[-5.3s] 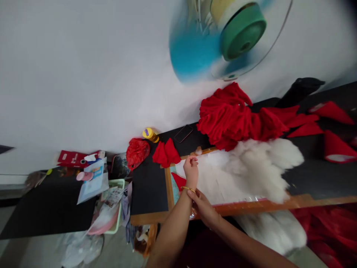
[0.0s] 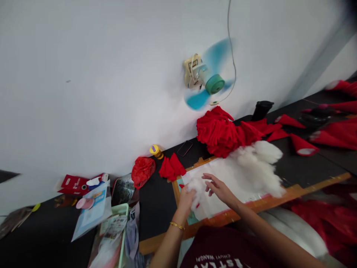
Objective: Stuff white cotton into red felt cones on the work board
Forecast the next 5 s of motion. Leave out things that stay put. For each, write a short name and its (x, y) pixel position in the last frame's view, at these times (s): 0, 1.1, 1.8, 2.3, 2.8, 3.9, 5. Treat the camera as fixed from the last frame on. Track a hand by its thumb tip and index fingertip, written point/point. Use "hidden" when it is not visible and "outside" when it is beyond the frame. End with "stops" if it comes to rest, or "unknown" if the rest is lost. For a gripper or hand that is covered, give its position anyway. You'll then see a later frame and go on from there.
tuft of white cotton: (195, 189) (187, 193) (179, 200) (183, 198) (184, 196) (191, 177) (189, 184)
right hand: (205, 185)/(200, 179) (197, 186)/(197, 186) (184, 193)/(185, 194) (188, 190)/(190, 187) (190, 190)/(191, 195) (194, 179)/(198, 182) (202, 172)/(202, 176)

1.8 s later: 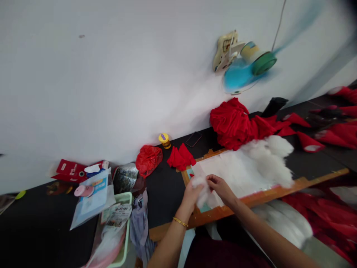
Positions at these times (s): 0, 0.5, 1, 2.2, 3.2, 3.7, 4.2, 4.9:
tuft of white cotton: (201, 188) (204, 186) (206, 184) (212, 165) (210, 172) (213, 169) (210, 164) (214, 164)
right hand: (207, 181)/(206, 182) (213, 177)/(211, 175) (213, 177)/(213, 183) (215, 168)/(220, 171) (223, 161)/(222, 165) (220, 172)/(218, 171) (222, 164)/(221, 165) (220, 165)/(220, 165)

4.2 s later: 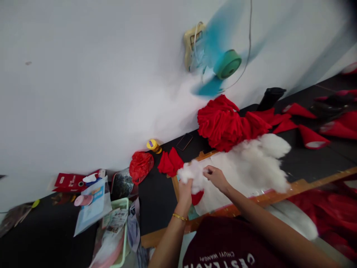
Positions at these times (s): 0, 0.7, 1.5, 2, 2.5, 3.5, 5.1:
tuft of white cotton: (192, 174) (195, 174) (196, 175) (195, 175) (193, 175) hidden (200, 183)
right hand: (204, 173)/(204, 174) (202, 176)/(202, 175) (206, 178)/(205, 174) (205, 178)/(207, 180) (205, 184)/(205, 183) (208, 176)/(206, 172) (207, 177)/(206, 178)

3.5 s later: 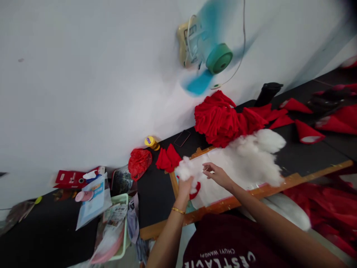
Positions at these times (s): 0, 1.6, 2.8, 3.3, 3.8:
right hand: (203, 171)/(202, 167) (203, 172)/(202, 172) (206, 173)/(201, 168) (200, 181)/(196, 174) (204, 177)/(202, 162)

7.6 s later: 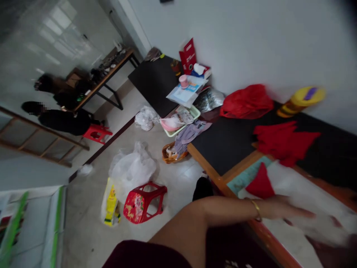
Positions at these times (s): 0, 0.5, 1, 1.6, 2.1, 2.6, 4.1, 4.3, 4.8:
red felt cone: (261, 184) (261, 184) (261, 184) (261, 184) (265, 179) (273, 187) outside outside (352, 187)
tuft of white cotton: hidden (316, 214) (303, 227) (325, 242) (323, 232) (314, 223) outside outside outside

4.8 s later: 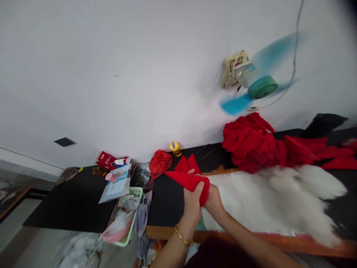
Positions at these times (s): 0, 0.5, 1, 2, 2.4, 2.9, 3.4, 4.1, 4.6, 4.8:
red felt cone: (192, 184) (197, 191) (189, 199) (192, 198) (181, 196) (187, 199) (187, 196) (190, 193) (182, 185) (191, 186)
tuft of white cotton: (202, 191) (209, 202) (200, 210) (203, 206) (198, 201) (201, 205) (203, 203) (205, 200) (189, 187) (195, 188)
left hand: (202, 182)/(192, 171) (210, 200)/(202, 185) (199, 196)/(189, 184) (192, 190)/(191, 186) (176, 186)/(183, 185) (188, 194)/(190, 190) (192, 193)/(194, 191) (197, 191)/(197, 189) (182, 181)/(186, 180) (183, 180)/(195, 180)
right hand: (193, 187)/(193, 185) (200, 187)/(194, 187) (188, 196)/(188, 193) (194, 196)/(190, 190) (198, 206)/(201, 192) (204, 207)/(192, 203) (203, 205)/(197, 202) (204, 203)/(199, 200) (236, 185)/(238, 182) (233, 187)/(233, 177)

